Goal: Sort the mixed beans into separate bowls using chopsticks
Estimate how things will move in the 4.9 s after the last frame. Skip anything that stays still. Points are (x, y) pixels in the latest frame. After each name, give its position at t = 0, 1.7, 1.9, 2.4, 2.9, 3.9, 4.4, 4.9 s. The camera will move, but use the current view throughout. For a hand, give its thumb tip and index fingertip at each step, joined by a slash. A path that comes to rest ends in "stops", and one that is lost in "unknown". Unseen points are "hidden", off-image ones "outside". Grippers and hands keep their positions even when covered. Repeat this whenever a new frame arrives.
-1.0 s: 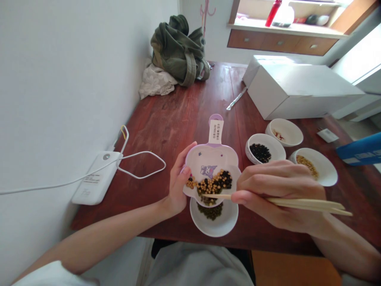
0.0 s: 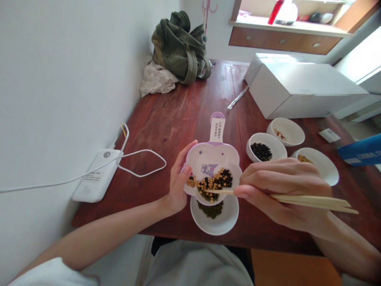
pair of wooden chopsticks: (279, 199) (284, 200) (282, 200) (282, 199) (289, 192) (279, 196) (288, 193) (296, 191)
right hand: (230, 188)/(252, 207) (234, 193)/(257, 211) (230, 189)/(253, 207) (232, 190)/(249, 208) (238, 180)/(255, 203) (230, 189)/(247, 203) unknown

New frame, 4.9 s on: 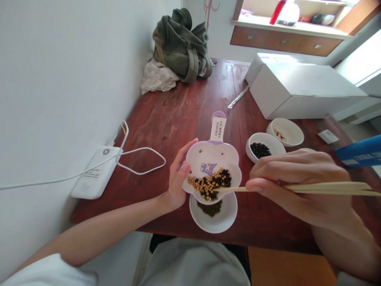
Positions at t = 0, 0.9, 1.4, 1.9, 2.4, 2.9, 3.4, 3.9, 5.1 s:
pair of wooden chopsticks: (295, 188) (296, 193) (287, 190) (284, 192) (283, 188) (294, 188) (281, 184) (278, 188) (273, 185)
right hand: (238, 182)/(260, 200) (251, 181)/(272, 203) (237, 190)/(254, 201) (235, 193)/(251, 201) (238, 191)/(254, 201) (238, 187)/(256, 200) (234, 188)/(250, 197) (235, 197)/(242, 201) (261, 174)/(260, 188)

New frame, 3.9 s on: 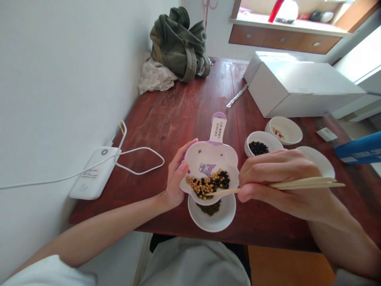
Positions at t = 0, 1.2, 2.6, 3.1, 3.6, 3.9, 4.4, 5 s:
pair of wooden chopsticks: (275, 187) (271, 183) (265, 172) (259, 177) (258, 181) (258, 181) (257, 182) (252, 181)
right hand: (232, 197)/(240, 200) (259, 173)/(258, 187) (248, 172)/(253, 180) (255, 164)/(253, 178) (256, 164)/(255, 181) (258, 162)/(258, 181) (259, 166)/(257, 183) (255, 164)/(253, 182)

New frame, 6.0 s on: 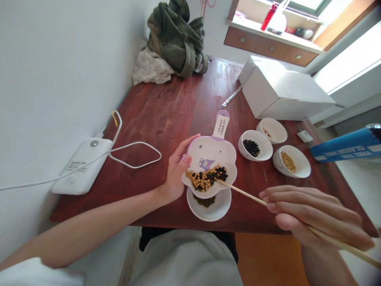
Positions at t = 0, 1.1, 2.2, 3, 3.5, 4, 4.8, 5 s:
pair of wooden chopsticks: (292, 218) (286, 186) (266, 166) (256, 160) (263, 154) (264, 158) (256, 162) (252, 160)
right hand: (271, 211)/(272, 213) (265, 179)/(264, 188) (260, 159)/(254, 173) (257, 155)/(249, 166) (245, 160)/(248, 167) (269, 170)/(248, 173) (253, 177)/(243, 176) (252, 167)/(242, 170)

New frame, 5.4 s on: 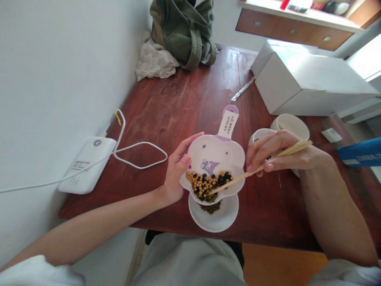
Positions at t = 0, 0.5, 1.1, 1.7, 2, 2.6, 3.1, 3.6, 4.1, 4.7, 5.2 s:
purple and white flower-shaped dish with handle: (213, 167) (213, 167) (213, 166) (213, 167) (213, 167) (213, 167) (213, 167) (213, 167) (213, 166) (214, 161) (217, 160)
pair of wooden chopsticks: (262, 168) (264, 169) (268, 168) (269, 168) (270, 170) (266, 169) (266, 169) (276, 170) (286, 164) (253, 169) (253, 160)
left hand: (190, 154)/(203, 135) (190, 153)/(203, 135) (190, 154)/(203, 136) (190, 154)/(203, 136) (190, 154)/(203, 136) (191, 154)/(203, 137) (190, 155)/(203, 136) (191, 153)/(203, 136) (190, 152)/(203, 136) (190, 144)/(202, 149) (190, 146)/(206, 151)
right hand: (265, 175)/(251, 176) (265, 176)/(253, 179) (271, 173)/(258, 177) (262, 176)/(252, 179) (265, 178)/(252, 181) (264, 176)/(252, 179) (264, 178)/(252, 180) (280, 176)/(264, 179) (274, 175)/(265, 178) (292, 152)/(258, 166) (297, 152)/(259, 164)

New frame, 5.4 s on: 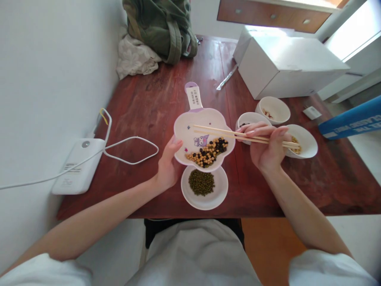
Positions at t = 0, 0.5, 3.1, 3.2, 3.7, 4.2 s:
purple and white flower-shaped dish with handle: (204, 139) (191, 133) (201, 148) (197, 144) (198, 139) hidden
pair of wooden chopsticks: (246, 137) (280, 149) (283, 172) (274, 173) (235, 173) (236, 170)
white bowl of yellow soybeans: (298, 141) hidden (250, 184) (241, 187) (206, 186) (204, 186)
left hand: (184, 139)/(194, 129) (171, 129)/(181, 123) (177, 138)/(179, 141) (176, 136)/(180, 138) (187, 142)/(186, 135) unknown
right hand: (281, 128)/(248, 139) outside/(292, 155) (329, 150)/(283, 176) (315, 156)/(270, 179) (259, 176)/(230, 180) (273, 153)/(238, 173)

